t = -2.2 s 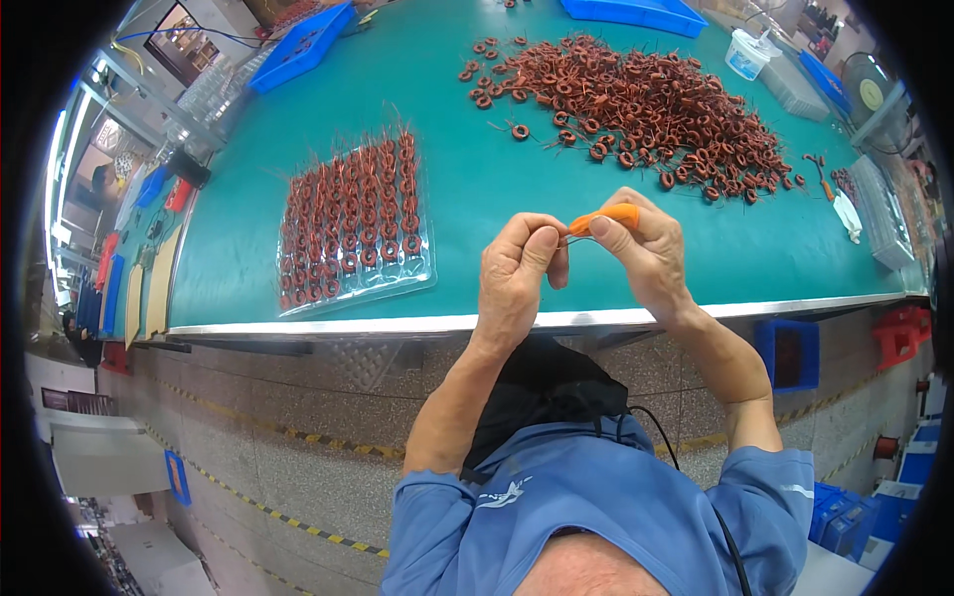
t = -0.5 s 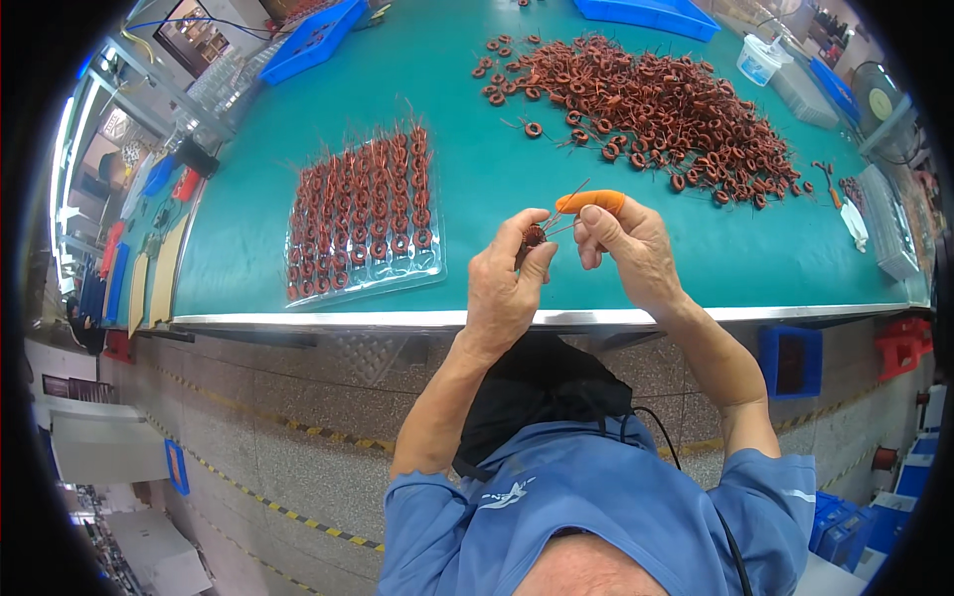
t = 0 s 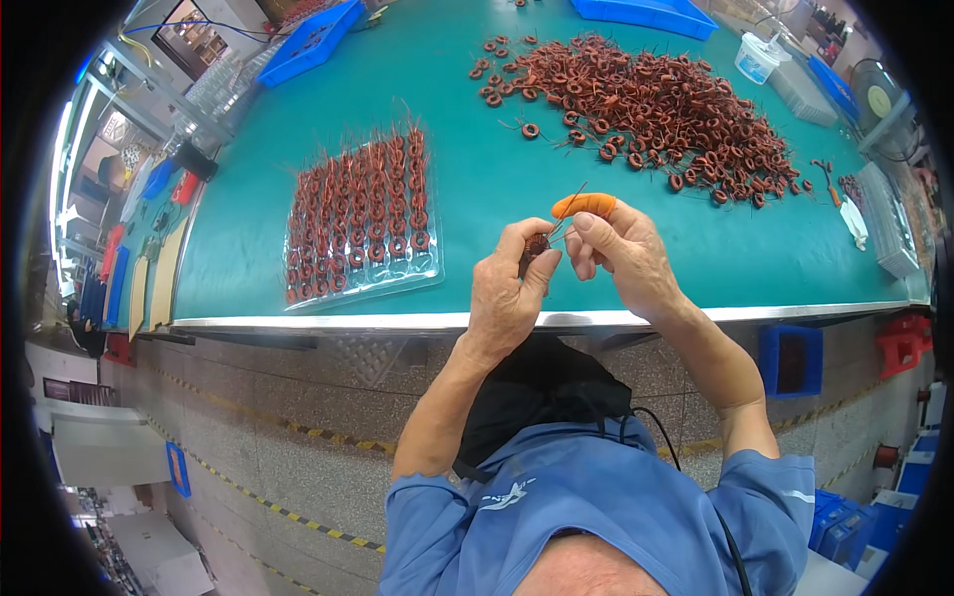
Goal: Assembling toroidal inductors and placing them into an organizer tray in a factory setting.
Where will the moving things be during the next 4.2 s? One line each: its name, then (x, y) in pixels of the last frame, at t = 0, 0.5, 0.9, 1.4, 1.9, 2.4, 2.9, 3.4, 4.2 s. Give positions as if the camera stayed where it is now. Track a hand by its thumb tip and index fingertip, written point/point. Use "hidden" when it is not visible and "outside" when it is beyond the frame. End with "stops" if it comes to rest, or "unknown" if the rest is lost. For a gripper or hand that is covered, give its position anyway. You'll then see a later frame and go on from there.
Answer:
left hand: (557, 252)/(549, 227) (548, 250)/(540, 232) (550, 254)/(541, 236) (552, 255)/(543, 237) (561, 252)/(555, 236) (549, 252)/(556, 242) (540, 254)/(544, 249) (550, 259)/(545, 239) (546, 256)/(544, 238)
right hand: (583, 215)/(559, 215) (583, 219)/(561, 219) (575, 221)/(560, 224) (576, 216)/(556, 218) (578, 215)/(561, 234) (583, 233)/(565, 243) (580, 218)/(559, 240) (575, 228)/(561, 247) (578, 230)/(562, 251)

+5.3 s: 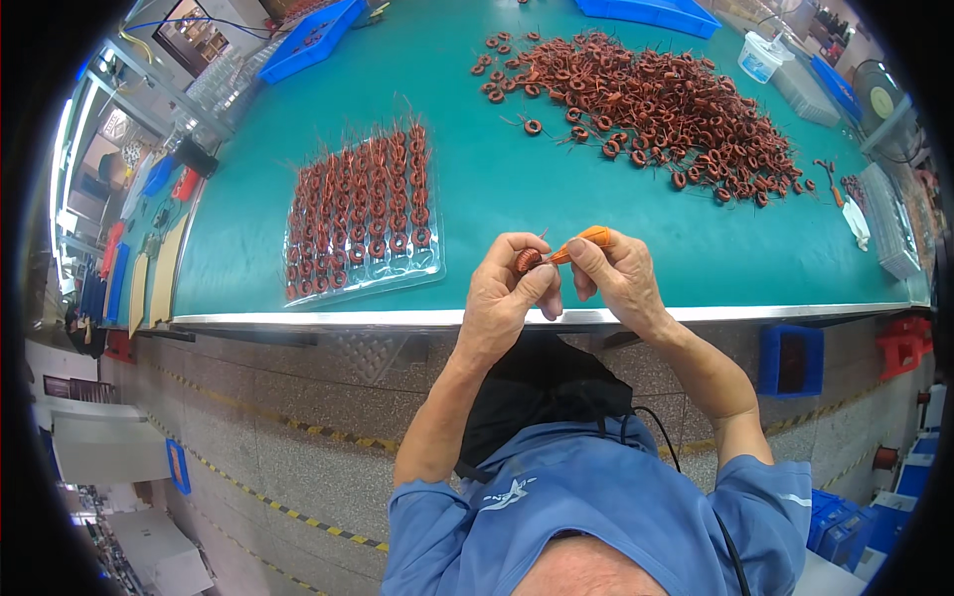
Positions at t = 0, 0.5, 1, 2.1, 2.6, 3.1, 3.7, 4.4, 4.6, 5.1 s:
copper-wound toroidal inductor: (528, 261) (524, 266) (524, 268) (527, 272) (539, 280) (549, 293) (549, 291) (538, 264) (532, 256) (555, 262)
left hand: (549, 266)/(546, 249) (546, 272)/(543, 255) (543, 272)/(543, 260) (542, 269)/(542, 263) (555, 284)/(555, 271) (551, 285)/(569, 278) (570, 292)/(573, 271) (555, 261)/(559, 254) (548, 251)/(555, 248) (562, 274)/(561, 244)
right hand: (573, 242)/(561, 257) (567, 242)/(554, 262) (561, 246)/(551, 268) (572, 242)/(568, 222) (570, 234)/(572, 239) (577, 223)/(576, 245) (588, 239)/(596, 244) (591, 226)/(588, 231) (608, 231)/(598, 228) (577, 238)/(573, 249)

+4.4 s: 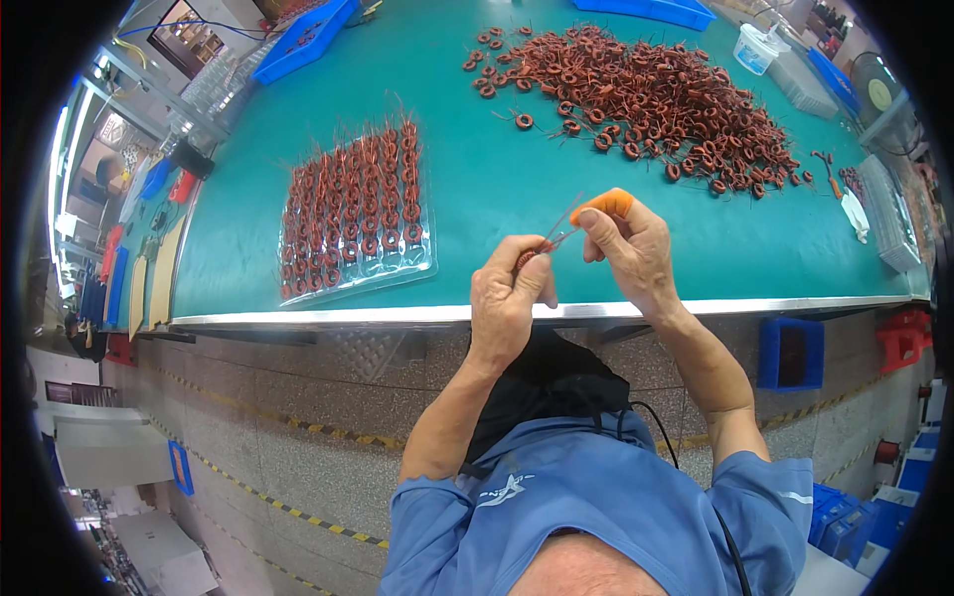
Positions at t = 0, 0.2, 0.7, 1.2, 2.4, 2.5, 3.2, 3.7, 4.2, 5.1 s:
copper-wound toroidal inductor: (531, 258) (524, 250) (549, 255) (547, 263) (550, 246) (546, 243) (552, 244) (558, 245) (457, 257) (408, 254)
left hand: (547, 255)/(552, 248) (540, 245)/(548, 241) (555, 268)/(554, 237) (542, 282)/(547, 257) (555, 266)/(555, 240) (551, 260)/(553, 234) (558, 235)/(568, 241) (555, 238)/(566, 243) (464, 245)/(462, 232) (419, 248)/(410, 246)
right hand: (583, 219)/(581, 224) (600, 224)/(591, 221) (569, 231)/(566, 242) (561, 248)/(558, 264) (580, 230)/(578, 247) (579, 228)/(578, 245) (571, 230)/(562, 219) (590, 211)/(568, 231) (604, 210)/(584, 225) (592, 233)/(582, 246)

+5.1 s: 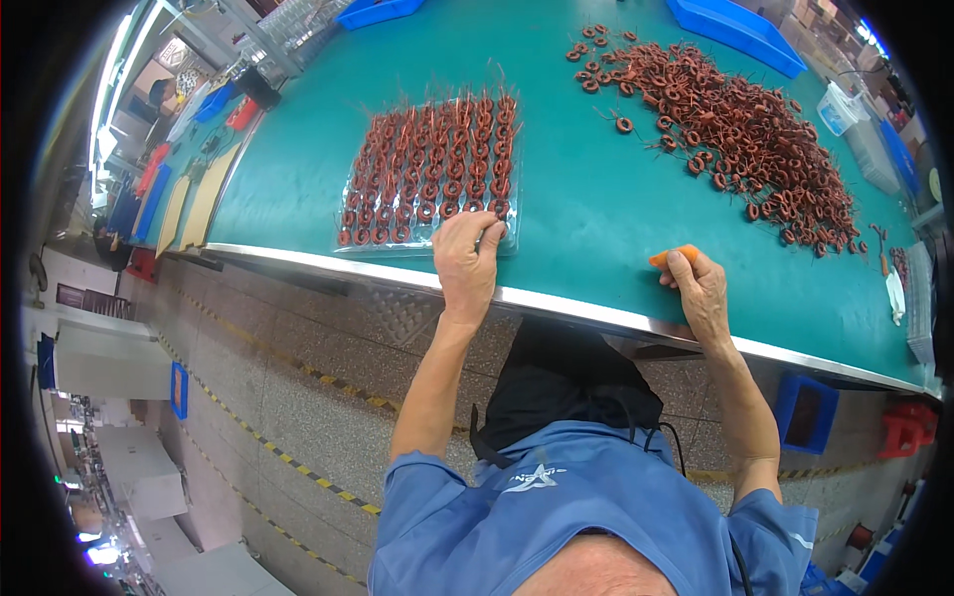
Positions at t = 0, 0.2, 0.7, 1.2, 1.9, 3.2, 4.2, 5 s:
copper-wound toroidal inductor: hidden hidden hidden (728, 175) (651, 240) (632, 286) (591, 258) (585, 257)
left hand: (499, 225)/(490, 220) (500, 223)/(494, 222) (483, 224)/(479, 214) (462, 297)/(461, 293) (639, 251)/(631, 221) (640, 288)/(642, 257) (607, 264)/(602, 236) (598, 268)/(599, 242)
right hand: (672, 251)/(657, 262) (672, 252)/(658, 261) (707, 178)/(720, 158) (727, 174)/(732, 166) (671, 183)/(651, 185) (659, 288)/(666, 279) (617, 261)/(630, 236) (620, 256)/(612, 253)

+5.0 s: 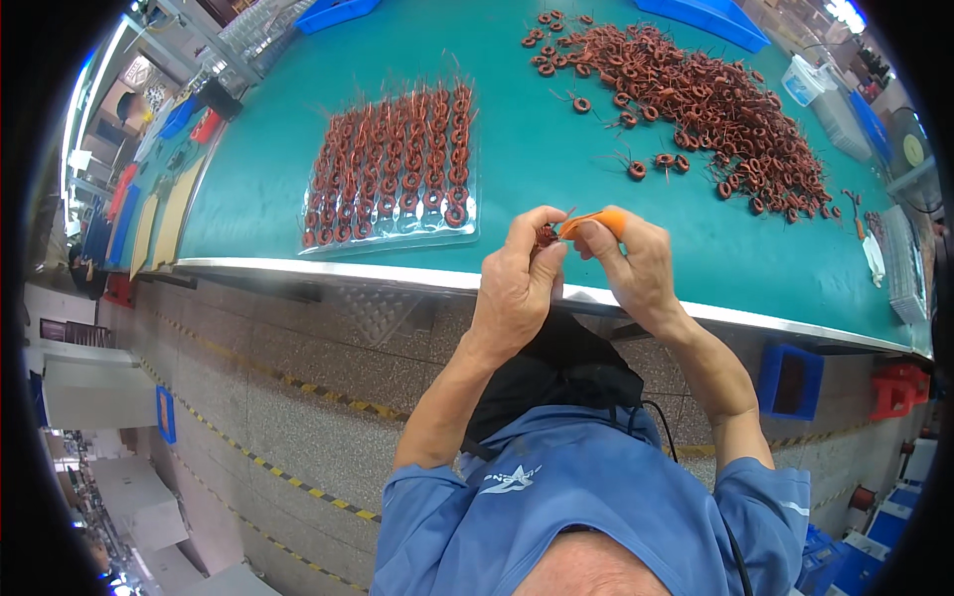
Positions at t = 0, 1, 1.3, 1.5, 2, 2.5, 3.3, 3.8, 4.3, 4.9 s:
copper-wound toroidal inductor: (546, 235) (560, 281) (559, 283) (556, 270) (544, 252) (565, 266) (575, 265) (501, 273) (434, 220) (432, 222)
left hand: (560, 245)/(559, 219) (577, 280)/(587, 265) (574, 283)/(586, 264) (565, 267)/(579, 258) (548, 250)/(563, 243) (575, 287)/(580, 247) (576, 271)/(583, 247) (504, 260)/(509, 250) (428, 216)/(424, 214) (425, 218)/(423, 212)
right hand: (581, 231)/(574, 230) (587, 252)/(589, 252) (597, 255)/(599, 249) (588, 247)/(591, 234) (601, 231)/(598, 234) (601, 234)/(593, 256) (606, 236)/(594, 230) (596, 220)/(592, 194) (622, 217)/(608, 200) (640, 196)/(649, 158)

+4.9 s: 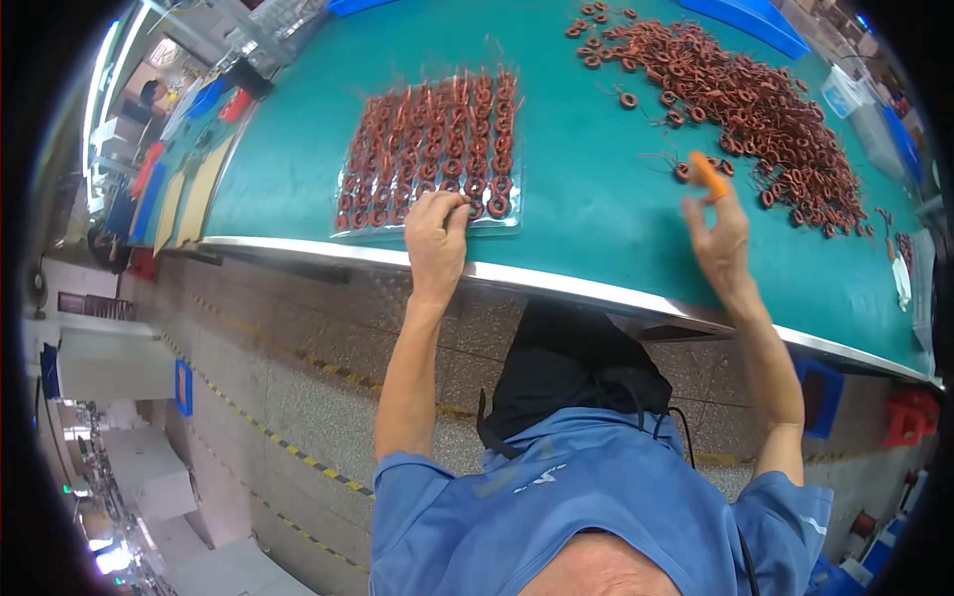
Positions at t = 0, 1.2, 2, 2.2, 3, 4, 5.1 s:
copper-wound toroidal inductor: (714, 164) (593, 258) (608, 279) (615, 290) (599, 288) (622, 316) (627, 320)
left hand: (466, 205)/(464, 199) (600, 275)/(586, 248) (620, 290)/(624, 270) (629, 306)/(633, 283) (619, 304)/(620, 277) (625, 311)/(627, 314) (629, 343)/(623, 312)
right hand: (686, 199)/(697, 161) (618, 237)/(605, 226) (641, 293)/(647, 292) (656, 277)/(643, 288) (661, 289)/(650, 278) (662, 298)/(645, 296) (650, 324)/(647, 325)

